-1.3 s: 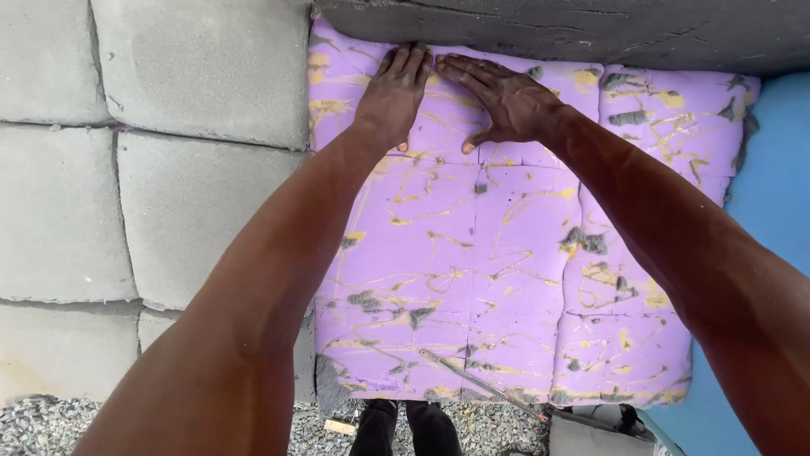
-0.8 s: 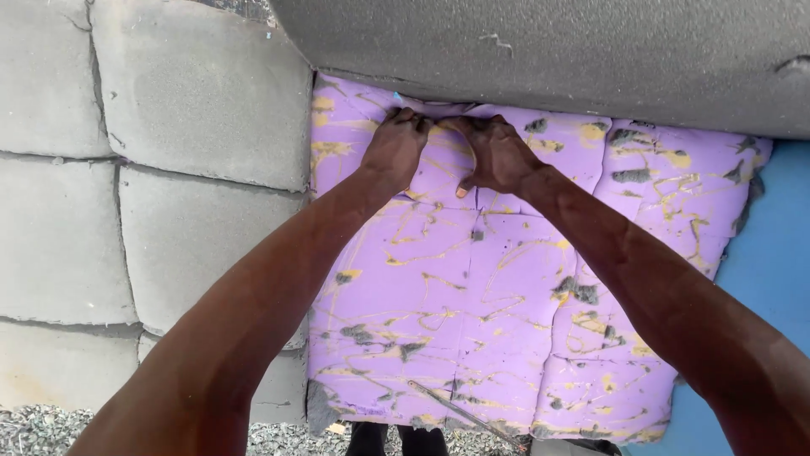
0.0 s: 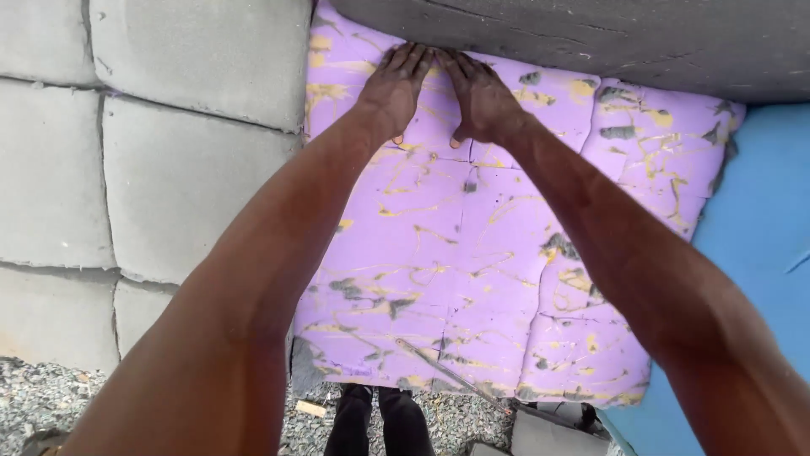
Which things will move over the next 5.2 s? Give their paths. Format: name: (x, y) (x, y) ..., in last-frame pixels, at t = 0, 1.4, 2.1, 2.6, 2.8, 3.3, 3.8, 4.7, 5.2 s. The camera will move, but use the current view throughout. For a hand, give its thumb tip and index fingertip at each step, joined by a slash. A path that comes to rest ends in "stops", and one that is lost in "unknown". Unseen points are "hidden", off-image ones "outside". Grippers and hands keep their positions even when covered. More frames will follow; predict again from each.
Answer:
long thin metal blade: (451, 374) (451, 374) (456, 358) (366, 373) (342, 353) (325, 360) (322, 344) (316, 327) (316, 322)
small grey foam scrap: (304, 367) (304, 367) (304, 367) (304, 367) (304, 367) (304, 367) (306, 338) (320, 319) (331, 308)
right hand: (455, 147)/(441, 51) (397, 236)/(421, 227) (471, 391)/(478, 391) (350, 438)/(354, 427) (325, 415)/(323, 406) (311, 417)/(303, 414) (299, 407)/(295, 405) (300, 397)/(295, 397) (302, 391)/(294, 399)

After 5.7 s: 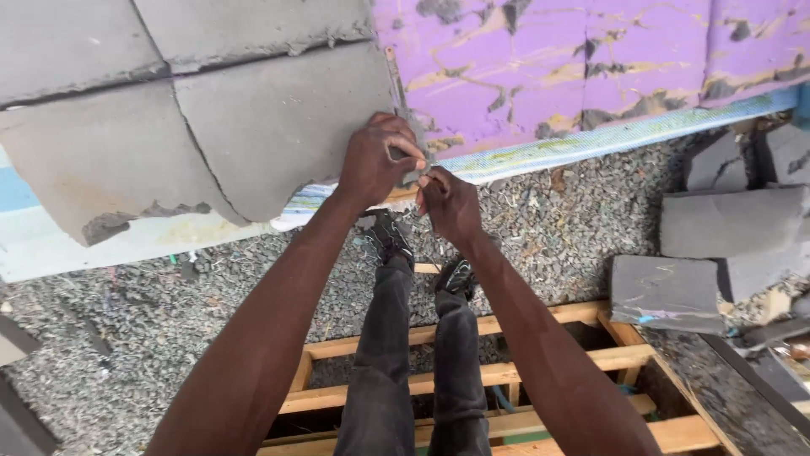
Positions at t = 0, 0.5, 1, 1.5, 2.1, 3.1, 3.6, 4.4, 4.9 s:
long thin metal blade: (404, 111) (479, 146) (560, 182) (485, 14) stops
grey foam square: (278, 124) (278, 124) (278, 124) (280, 130) (302, 131) (291, 145) (313, 162) (278, 166) (270, 140)
small grey foam scrap: (415, 139) (462, 233) (424, 253) (424, 253) (424, 253) (424, 253) (424, 253) (424, 253) hidden
left hand: (421, 172)/(419, 167) (463, 238)/(463, 232) (384, 210)/(377, 177) (302, 156)/(242, 76) (316, 150)/(269, 77) (271, 157)/(258, 130) (297, 153)/(290, 142) (266, 177)/(242, 143) (257, 165)/(191, 95)
right hand: (424, 188)/(418, 203) (461, 280)/(454, 285) (542, 228)/(542, 231) (303, 162)/(267, 83) (313, 162)/(271, 75) (341, 184)/(291, 122) (342, 171)/(314, 148) (307, 194)/(269, 145) (251, 172)/(168, 81)

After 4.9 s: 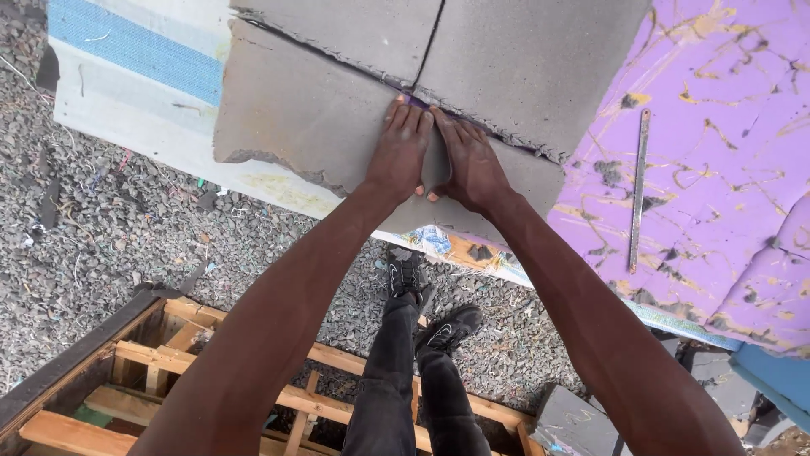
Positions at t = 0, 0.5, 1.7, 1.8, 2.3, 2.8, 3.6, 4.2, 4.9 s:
grey foam square: (462, 184) (467, 189) (469, 230) (472, 234) (478, 237) (533, 354) hidden hidden hidden
small grey foam strip: hidden hidden hidden hidden hidden (394, 217) (394, 217) (397, 214) (382, 228)
left hand: (423, 186)/(428, 115) (431, 194)/(429, 144) (403, 218)/(405, 203) (401, 220)/(403, 207) (402, 238)/(404, 227) (469, 395)/(469, 362) (479, 379)/(468, 375) (390, 199)/(383, 212) (390, 232)/(394, 249)
right hand: (429, 195)/(433, 103) (423, 196)/(426, 136) (419, 231)/(415, 228) (420, 231)/(416, 230) (418, 241)/(418, 246) (485, 371)/(480, 365) (593, 418)/(610, 435) (420, 290)/(418, 286) (398, 223)/(402, 238)

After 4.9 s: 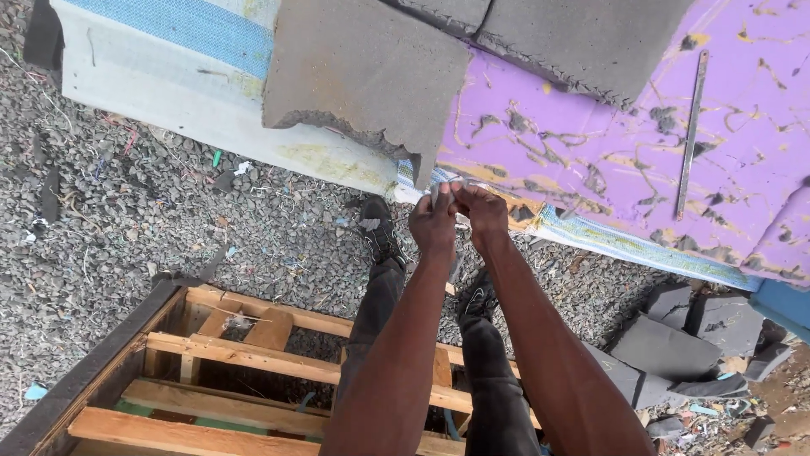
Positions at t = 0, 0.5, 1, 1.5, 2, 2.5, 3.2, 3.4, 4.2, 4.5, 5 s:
grey foam square with ragged edge: (364, 79) (364, 79) (364, 79) (368, 89) (349, 86) (366, 98) (371, 105) (366, 108) (349, 99) (352, 83) (362, 93)
small grey foam strip: (437, 195) (575, 333) hidden hidden hidden hidden hidden hidden hidden hidden hidden
left hand: (443, 199)/(447, 216) (467, 283)/(445, 276) (414, 210)/(399, 201) outside outside (314, 6)/outside outside (311, 7)/(299, 8) (279, 23)/(268, 16) outside (365, 66)/(366, 37)
right hand: (449, 190)/(454, 204) (587, 331)/(577, 324) (613, 321)/(606, 307) (358, 76)/(365, 10) (329, 56)/outside (335, 50)/(325, 12) (332, 61)/(331, 16) (325, 63)/(326, 18) (327, 63)/(326, 29) (356, 103)/outside (371, 107)/(373, 56)

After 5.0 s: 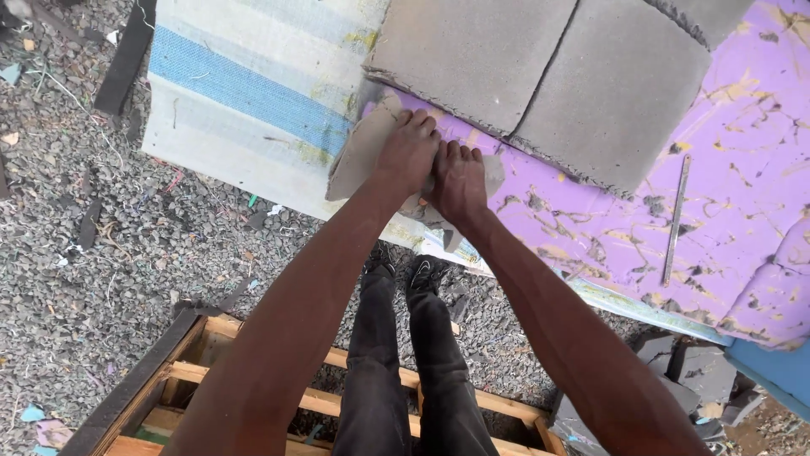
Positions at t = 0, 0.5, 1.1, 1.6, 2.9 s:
grey foam square with ragged edge: (415, 171) (404, 190) (379, 241) (383, 244) (368, 246)
left hand: (431, 161)/(435, 141) (421, 178)/(418, 189) (381, 276)/(385, 251) (358, 165)/(348, 168) (363, 157)/(328, 157)
right hand: (429, 190)/(437, 154) (434, 235)/(450, 202) (410, 278)/(408, 270) (402, 284)/(405, 262) (671, 266)/(663, 263)

